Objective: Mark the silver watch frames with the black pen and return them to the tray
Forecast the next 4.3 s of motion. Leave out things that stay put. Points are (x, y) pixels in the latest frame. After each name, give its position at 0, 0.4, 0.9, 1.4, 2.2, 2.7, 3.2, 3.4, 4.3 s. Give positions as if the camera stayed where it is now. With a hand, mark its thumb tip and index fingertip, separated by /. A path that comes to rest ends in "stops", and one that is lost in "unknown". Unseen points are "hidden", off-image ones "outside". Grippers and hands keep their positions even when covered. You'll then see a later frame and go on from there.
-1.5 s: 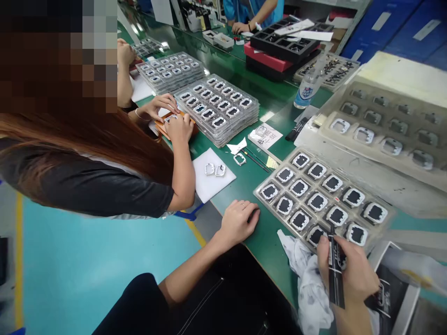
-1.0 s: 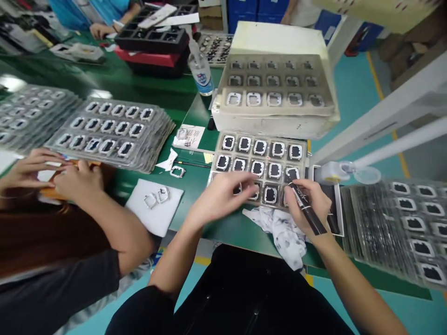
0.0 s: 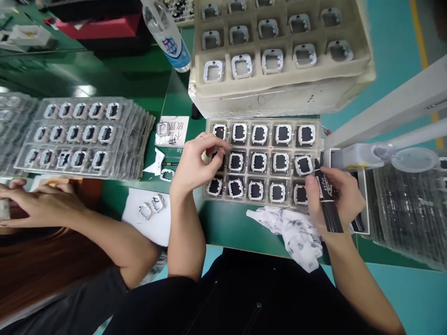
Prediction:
black marker pen: (327, 198) (332, 199) (349, 204) (346, 203) (344, 203) (349, 216) (356, 233) (359, 240) (358, 244)
silver watch frame: (237, 161) (237, 161) (237, 161) (237, 161) (237, 161) (258, 167) (288, 175) (299, 190) (299, 196)
left hand: (222, 155)/(231, 153) (270, 182)/(276, 184) (246, 153)/(249, 151) (239, 166)/(241, 155) (241, 166)/(239, 155) (251, 159)/(249, 150) (301, 199)/(294, 164) (305, 205)/(307, 179) (304, 203)/(308, 189)
right hand: (307, 180)/(321, 167) (313, 180)/(329, 168) (327, 177)/(335, 169) (326, 177)/(335, 169) (318, 178)/(333, 166) unknown

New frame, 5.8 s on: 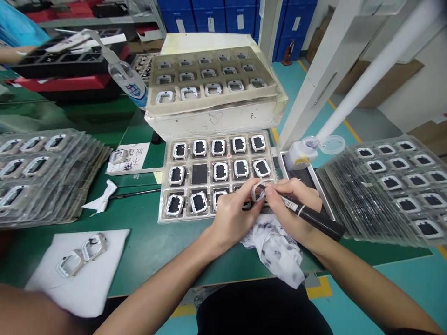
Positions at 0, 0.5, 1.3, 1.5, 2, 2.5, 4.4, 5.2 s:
black marker pen: (306, 213) (305, 212) (312, 213) (315, 214) (315, 216) (321, 233) (282, 246) (292, 254)
silver watch frame: (259, 192) (259, 191) (259, 189) (260, 188) (261, 189) (262, 189) hidden (205, 171)
left hand: (260, 197)/(263, 183) (262, 198)/(265, 186) (267, 199)/(264, 177) (269, 201)/(263, 178) (271, 203)/(265, 180) (272, 204)/(267, 180) unknown
right hand: (267, 190)/(271, 195) (268, 189)/(271, 196) (273, 190)/(276, 196) (274, 189)/(276, 195) (275, 189)/(276, 194) (278, 201)/(281, 203) (257, 208)/(264, 220) (259, 219)/(267, 231)

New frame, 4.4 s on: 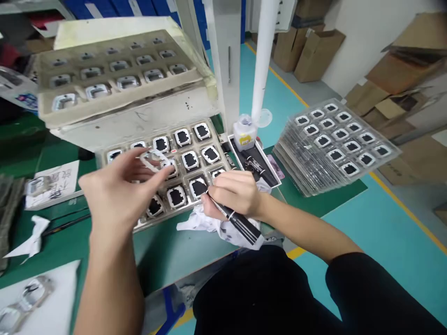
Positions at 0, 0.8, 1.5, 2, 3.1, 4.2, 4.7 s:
black marker pen: (233, 218) (234, 221) (234, 221) (233, 223) (232, 218) (231, 218) (229, 205)
silver watch frame: hidden (147, 172) (74, 169) (66, 177) (98, 195) (130, 173) hidden
right hand: (204, 192)/(214, 200) (202, 201)/(210, 209) (204, 199)/(202, 211) (203, 200)/(201, 213) (201, 196)/(199, 205) (206, 204)/(203, 209) (210, 196)/(207, 197)

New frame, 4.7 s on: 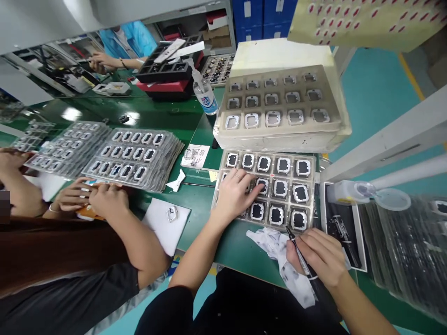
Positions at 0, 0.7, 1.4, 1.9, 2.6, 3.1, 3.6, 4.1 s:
black marker pen: (306, 266) (321, 271) (306, 264) (331, 255) (307, 242) (306, 239) (305, 238) (300, 238)
silver watch frame: (262, 187) (262, 187) (254, 178) (259, 191) (270, 200) stops
left hand: (260, 183)/(253, 178) (265, 191)/(262, 180) (257, 178)/(250, 177) (271, 197)/(260, 182) (277, 204)/(273, 203) (274, 204)/(274, 201) (272, 205)/(273, 203) (271, 205)/(270, 209)
right hand: (287, 239)/(289, 245) (294, 235)/(296, 240) (285, 231)/(284, 236) (297, 219)/(303, 219) (279, 209)/(277, 209) (277, 208)/(278, 209) (277, 207)/(277, 209) (276, 207)/(274, 210)

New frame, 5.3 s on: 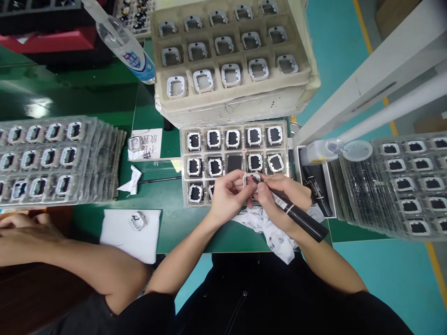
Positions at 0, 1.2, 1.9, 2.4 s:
silver watch frame: (252, 180) (252, 180) (247, 177) (234, 167)
left hand: (264, 186)/(252, 188) (253, 184)/(251, 186) (258, 179)/(245, 168) (241, 169)/(229, 158)

